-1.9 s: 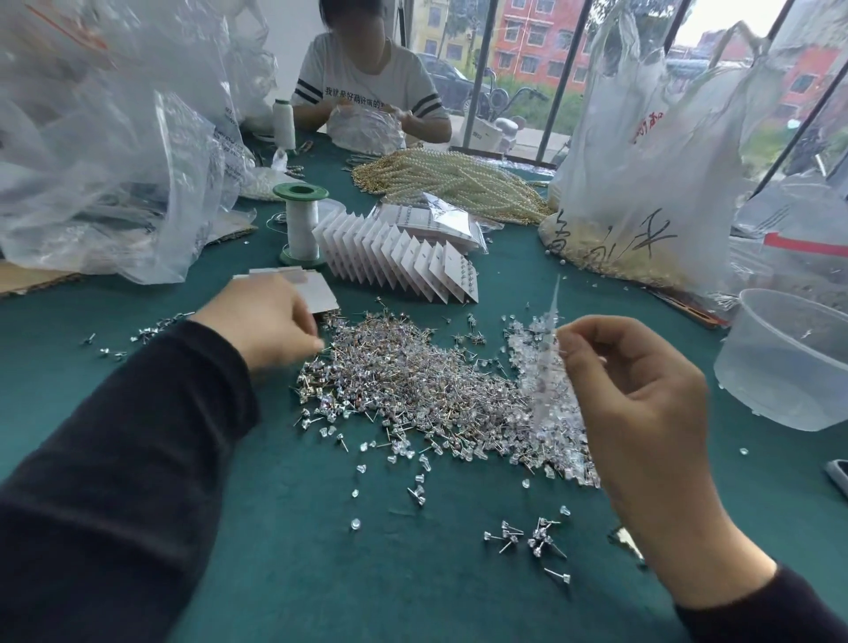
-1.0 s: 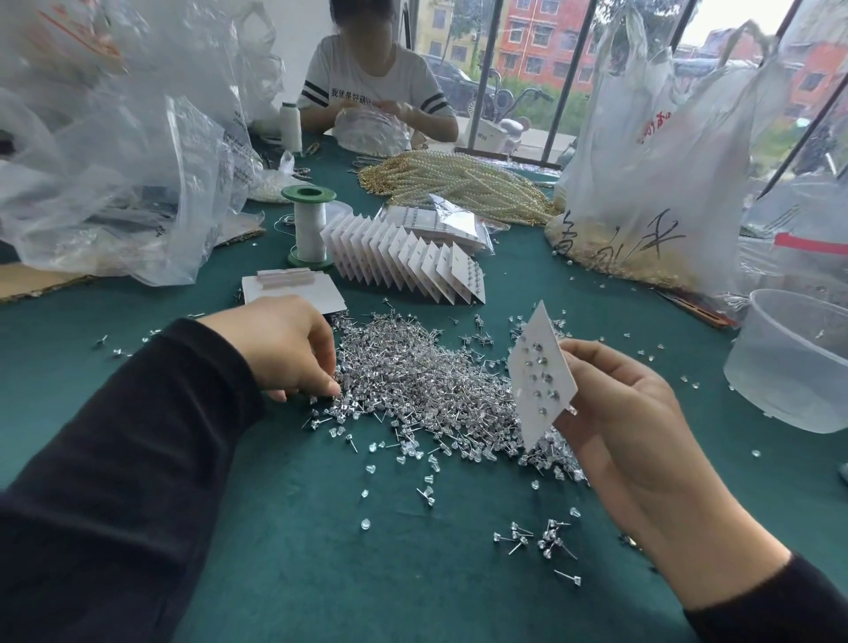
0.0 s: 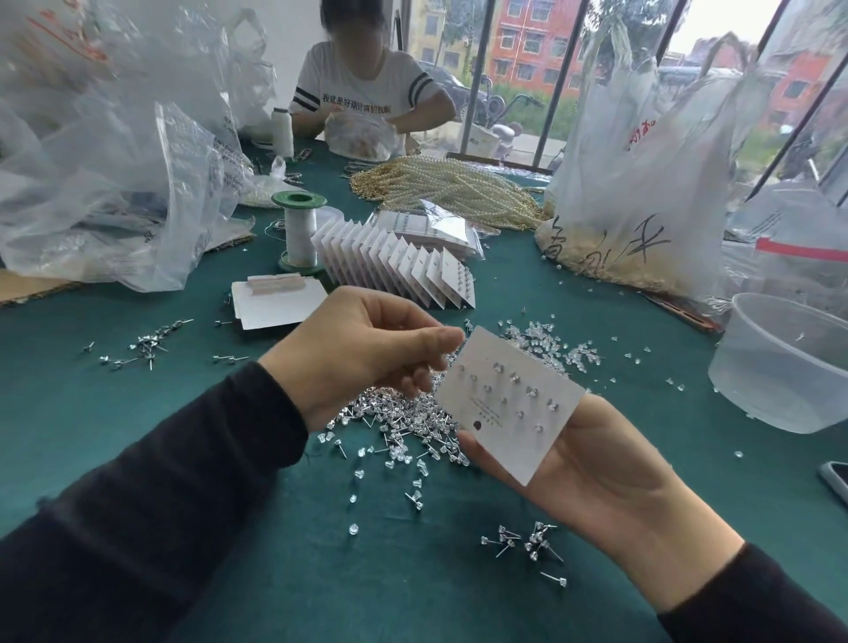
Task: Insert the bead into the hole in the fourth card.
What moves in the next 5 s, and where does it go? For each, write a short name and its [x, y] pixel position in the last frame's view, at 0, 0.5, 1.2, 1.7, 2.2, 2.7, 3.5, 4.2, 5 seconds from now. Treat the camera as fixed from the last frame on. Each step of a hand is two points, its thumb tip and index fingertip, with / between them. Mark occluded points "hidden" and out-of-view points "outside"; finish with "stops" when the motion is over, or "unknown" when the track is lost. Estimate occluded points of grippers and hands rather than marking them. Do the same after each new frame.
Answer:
white earring display card: [510, 403] [512, 407] [498, 414] [477, 412] [464, 393] [464, 411] [478, 427] [479, 431] [473, 436]
left hand: [463, 350]/[459, 358] [473, 380]/[476, 371] [480, 374]/[471, 379] [482, 372]/[476, 399] [444, 362]/[445, 383] [443, 375]/[433, 401] [469, 375]/[457, 410] stops
right hand: [539, 403]/[455, 361] [517, 410]/[452, 366] [487, 404]/[476, 385] [476, 394]/[467, 391] [601, 414]/[594, 429] [597, 397]/[583, 405] [472, 379]/[468, 381] [470, 386]/[465, 386] [474, 397]/[471, 404]

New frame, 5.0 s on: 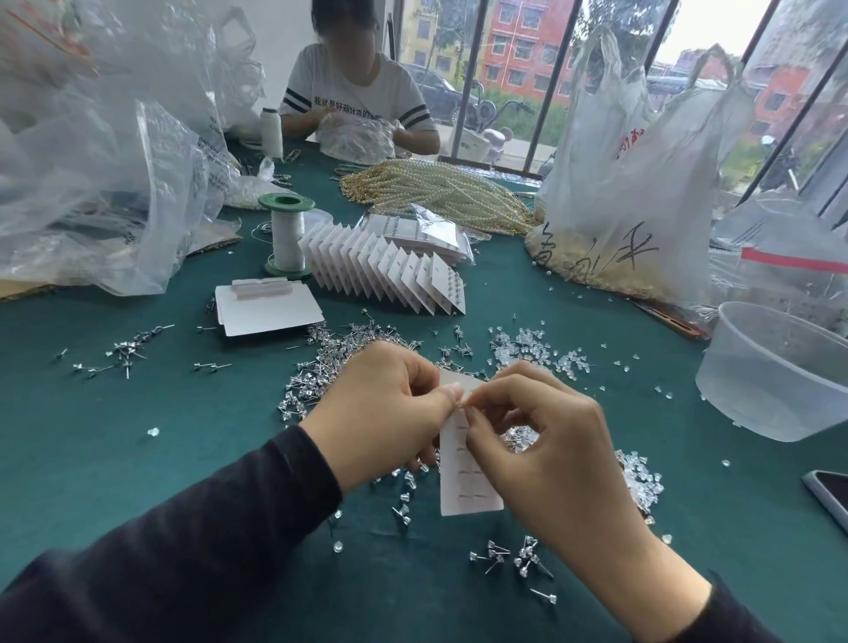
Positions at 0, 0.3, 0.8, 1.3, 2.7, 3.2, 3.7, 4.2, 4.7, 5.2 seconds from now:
white earring display card: [462, 448] [484, 411] [514, 391] [508, 405] [504, 419] [499, 436] [486, 372] [490, 386] [481, 383] [483, 398]
left hand: [460, 382]/[445, 425] [434, 344]/[425, 372] [337, 343]/[328, 347] [332, 342]/[330, 346] [481, 384]/[468, 379] [469, 390]/[463, 388] [510, 380]/[511, 413] [442, 370]/[446, 396] [434, 373]/[445, 398] [440, 380]/[442, 407]
right hand: [464, 408]/[461, 415] [483, 382]/[483, 385] [529, 371]/[522, 369] [517, 383]/[508, 375] [490, 390]/[472, 379] [482, 390]/[462, 391] [478, 380]/[479, 379] [590, 420]/[584, 426] [598, 439]/[595, 457] [590, 430]/[587, 443]

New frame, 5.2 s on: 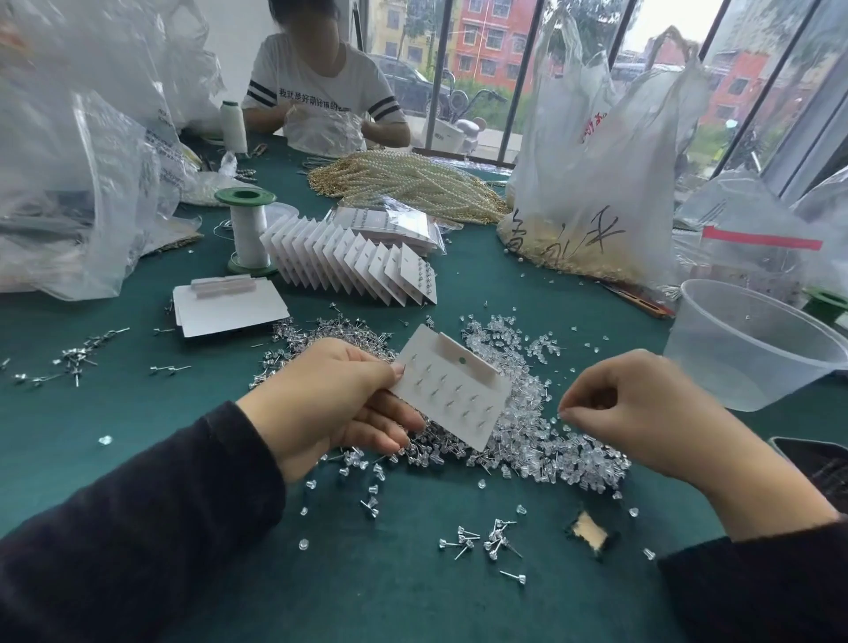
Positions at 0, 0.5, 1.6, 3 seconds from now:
white earring display card: [450, 386] [462, 399] [465, 424] [457, 441]
left hand: [407, 369]/[410, 397] [415, 374]/[416, 399] [434, 381]/[444, 424] [436, 367]/[422, 424]
right hand: [559, 411]/[555, 424] [550, 391]/[552, 395] [439, 391]/[435, 390] [447, 389]/[438, 393]

